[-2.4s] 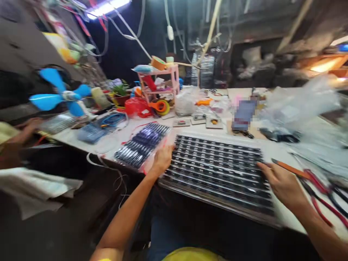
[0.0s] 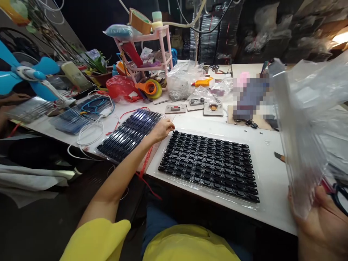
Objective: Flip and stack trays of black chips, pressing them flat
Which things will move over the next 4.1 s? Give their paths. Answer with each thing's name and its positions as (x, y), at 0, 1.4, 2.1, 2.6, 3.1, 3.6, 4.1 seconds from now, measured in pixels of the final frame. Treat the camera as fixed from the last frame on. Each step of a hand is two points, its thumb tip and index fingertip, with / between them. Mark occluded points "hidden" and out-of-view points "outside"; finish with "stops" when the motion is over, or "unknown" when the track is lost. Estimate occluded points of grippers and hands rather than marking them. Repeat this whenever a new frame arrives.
clear ribbed plastic lid: (296, 138) (272, 119) (254, 93) (232, 129) (208, 163) stops
left hand: (173, 130)/(175, 131) (183, 121)/(189, 125) (175, 128)/(179, 122) (152, 139)/(158, 135) (158, 165)/(159, 156) (161, 159)/(162, 153) (168, 151)/(169, 147)
right hand: (317, 185)/(313, 171) (324, 183)/(320, 169) (345, 178)/(322, 155) (289, 180)/(287, 158) (265, 195)/(260, 179) (263, 189)/(257, 183) (264, 170)/(259, 168)

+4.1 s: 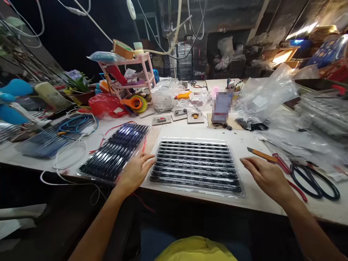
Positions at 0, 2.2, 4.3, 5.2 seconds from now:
tray of black chips: (194, 166) (195, 167) outside outside
clear ribbed plastic lid: (194, 165) (195, 167) outside outside
right hand: (238, 162)/(237, 162) (234, 150)/(236, 160) outside outside

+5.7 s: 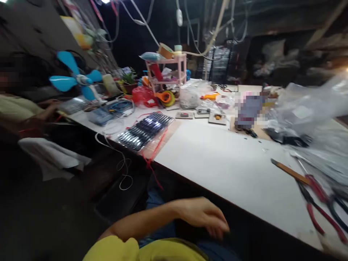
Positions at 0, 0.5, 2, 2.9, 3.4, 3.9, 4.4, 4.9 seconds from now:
tray of black chips: (145, 130) (139, 130) (172, 160) (206, 160) (207, 155) stops
clear ribbed plastic lid: (145, 129) (140, 129) (174, 159) (207, 160) (139, 120) (139, 131) stops
left hand: (228, 229)/(228, 236) (134, 150)/(136, 146) unknown

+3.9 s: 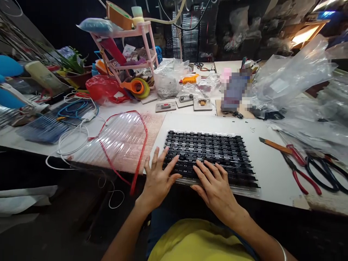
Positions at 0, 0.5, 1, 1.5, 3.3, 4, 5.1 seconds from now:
tray of black chips: (208, 157) (208, 157) (208, 157) (208, 156) (207, 171) (213, 169) (216, 169)
left hand: (174, 171)/(175, 155) (184, 172)/(183, 156) (162, 169)/(162, 155) (162, 170)/(160, 157) (146, 163)/(155, 157) (159, 171)/(155, 158) (169, 165)/(167, 151)
right hand: (194, 183)/(192, 168) (223, 178)/(219, 165) (251, 177)/(246, 162) (255, 183)/(256, 166) (265, 172)/(257, 157) (263, 167)/(255, 159) (266, 166)/(250, 166)

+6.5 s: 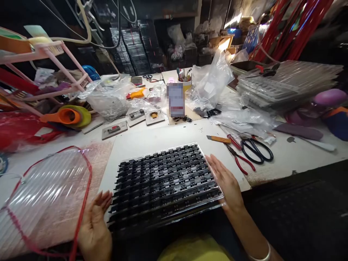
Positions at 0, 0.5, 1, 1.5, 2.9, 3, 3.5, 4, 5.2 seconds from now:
red-handled pliers: (238, 157) (238, 157) (238, 157) (237, 157) (184, 229) (184, 228) (185, 223) (188, 220) (199, 213)
small black chip: hidden (195, 147) (186, 157) (172, 188) (166, 190) (166, 189) (166, 188) (166, 185) (168, 186)
left hand: (97, 204)/(101, 192) (109, 202)/(108, 191) (156, 201)/(155, 184) (171, 193)/(171, 181) (168, 194)/(167, 186) (169, 194)/(168, 185) (168, 192)/(168, 184) (167, 189)/(167, 178) (164, 192)/(170, 180)
right hand: (216, 161)/(210, 154) (198, 152)/(194, 151) (195, 162)/(186, 166) (242, 159)/(240, 158) (187, 228)/(190, 254) (187, 226)/(191, 253) (188, 221)/(191, 245) (193, 224)/(192, 252) (207, 213)/(207, 228)

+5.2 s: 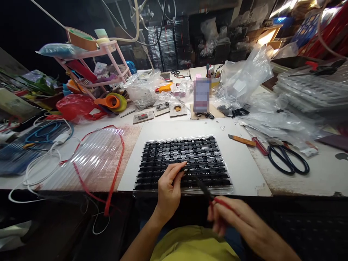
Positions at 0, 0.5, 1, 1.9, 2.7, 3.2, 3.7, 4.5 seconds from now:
tray of black chips: (182, 164) (182, 164) (182, 164) (182, 164) (182, 164) (187, 187) (187, 179) (180, 167)
red-handled pliers: (211, 199) (262, 163) stops
small black chip: (185, 168) (202, 182) (215, 143) (216, 142) hidden hidden hidden hidden
left hand: (181, 172)/(188, 163) (196, 186)/(198, 174) (134, 173)/(131, 165) (129, 171)/(128, 164) (127, 179)/(129, 170) (120, 201)/(127, 193) (133, 180)/(140, 173) (133, 173)/(134, 161)
right hand: (220, 198)/(216, 212) (214, 185)/(207, 178) (218, 143)/(216, 146) (222, 143)/(216, 143) (232, 162)/(226, 152) (257, 208)/(255, 193) (243, 174)/(235, 174) (227, 167)/(224, 164)

